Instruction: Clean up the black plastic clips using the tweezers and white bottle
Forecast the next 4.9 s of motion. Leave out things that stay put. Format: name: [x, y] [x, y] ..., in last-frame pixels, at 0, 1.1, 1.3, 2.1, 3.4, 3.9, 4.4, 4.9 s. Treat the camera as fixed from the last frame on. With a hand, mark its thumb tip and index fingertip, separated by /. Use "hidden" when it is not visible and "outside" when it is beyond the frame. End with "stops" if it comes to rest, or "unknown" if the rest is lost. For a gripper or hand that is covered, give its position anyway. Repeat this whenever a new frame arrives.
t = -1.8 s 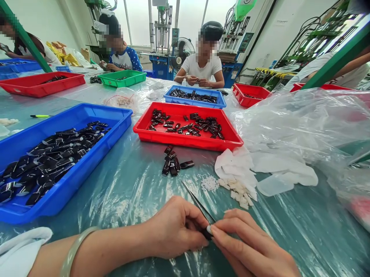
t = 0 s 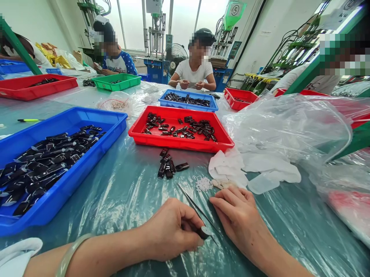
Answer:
black plastic clip: [161, 170] [161, 170] [161, 170] [161, 170] [161, 170] [161, 170] [161, 170] [172, 189]
left hand: [202, 245]/[205, 240] [202, 244]/[207, 240] [203, 246]/[208, 242] [204, 247]/[208, 247] [208, 228]/[202, 232] [82, 145]/[88, 148] [156, 170]/[160, 160] [178, 181]/[174, 180]
right hand: [218, 200]/[211, 207] [207, 225]/[209, 232] [206, 226]/[208, 232] [205, 233]/[207, 231] unknown

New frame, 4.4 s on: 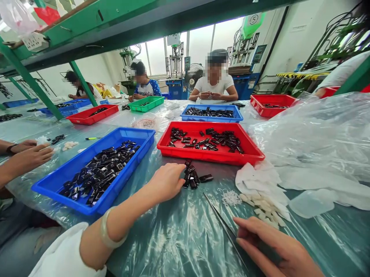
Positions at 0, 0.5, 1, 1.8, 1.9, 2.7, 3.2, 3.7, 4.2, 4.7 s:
black plastic clip: [186, 181] [197, 198] [231, 245] [223, 229] [223, 228] [236, 246] [238, 257] stops
white squeeze bottle: [311, 203] [311, 203] [311, 203] [311, 203] [311, 203] [264, 231] [262, 236] [263, 239] stops
left hand: [181, 180]/[185, 170] [203, 190]/[198, 190] [243, 229]/[232, 221] [235, 215]/[227, 232] [233, 215]/[227, 230] [243, 258]/[246, 264] [244, 269]/[245, 276] [243, 270]/[241, 276] [242, 271]/[239, 274] [246, 274]/outside
right hand: [242, 236]/[235, 225] [243, 237]/[234, 227] [235, 260]/[236, 274] unknown

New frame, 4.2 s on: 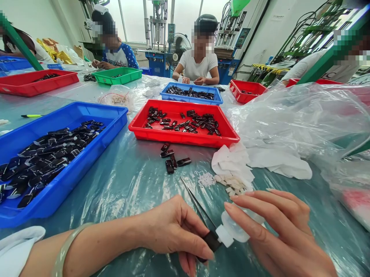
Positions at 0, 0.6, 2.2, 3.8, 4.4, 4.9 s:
black plastic clip: [210, 243] [210, 245] [202, 220] [201, 232] [201, 229] [201, 229]
white squeeze bottle: [237, 225] [236, 225] [273, 178] [268, 178] stops
small white oval insert: hidden hidden hidden [233, 215] [207, 228] [205, 228]
left hand: [214, 256]/[211, 259] [217, 259]/[207, 263] [206, 198]/[208, 231] [205, 246]/[214, 237] [209, 243]/[217, 243] [208, 242]/[217, 242]
right hand: [248, 217]/[225, 210] [254, 233]/[227, 217] [261, 172]/[270, 161] [233, 214]/[232, 222] [217, 236]/[208, 237] unknown

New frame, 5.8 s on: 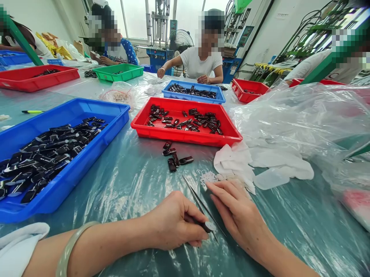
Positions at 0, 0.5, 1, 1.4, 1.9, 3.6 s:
right hand: [215, 195]/[203, 185] [211, 192]/[204, 191] [210, 196]/[202, 193] [213, 199]/[206, 202] [217, 218]/[217, 228] [209, 222]/[219, 246]

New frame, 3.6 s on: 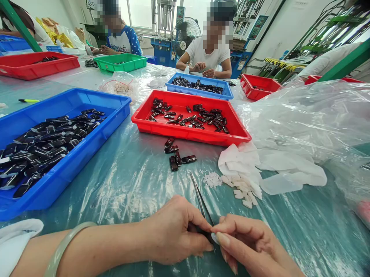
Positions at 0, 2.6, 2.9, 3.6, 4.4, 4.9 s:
black plastic clip: [173, 164] [173, 164] [180, 161] [198, 187] [202, 203] [202, 203]
left hand: [207, 247]/[221, 253] [155, 164]/[162, 165] [176, 162]/[176, 164] [200, 186]/[199, 193] [207, 189]/[204, 206] [209, 199]/[204, 211]

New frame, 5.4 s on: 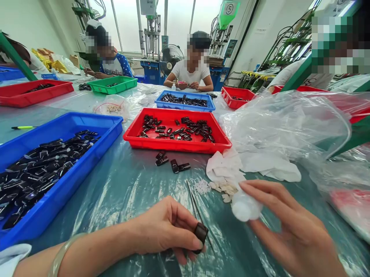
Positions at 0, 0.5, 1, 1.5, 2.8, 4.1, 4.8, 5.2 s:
black plastic clip: [199, 236] [202, 246] [203, 248] [203, 250] [202, 250] [202, 250] [203, 250] [199, 255]
white squeeze bottle: [246, 206] [228, 221] [225, 223] [226, 226] [225, 226] [225, 227] [232, 212] [244, 188]
left hand: [204, 246]/[209, 246] [208, 260]/[211, 258] [207, 260]/[212, 266] [207, 261]/[211, 266] [207, 259]/[210, 269] [207, 261]/[211, 268] [206, 270]/[214, 259] [203, 274]/[215, 257]
right hand: [249, 206]/[239, 187] [242, 215]/[220, 208] [237, 220]/[217, 214] [240, 223]/[217, 216] [241, 234]/[218, 220] [235, 218]/[217, 217] [238, 208]/[225, 196] [238, 193]/[239, 178]

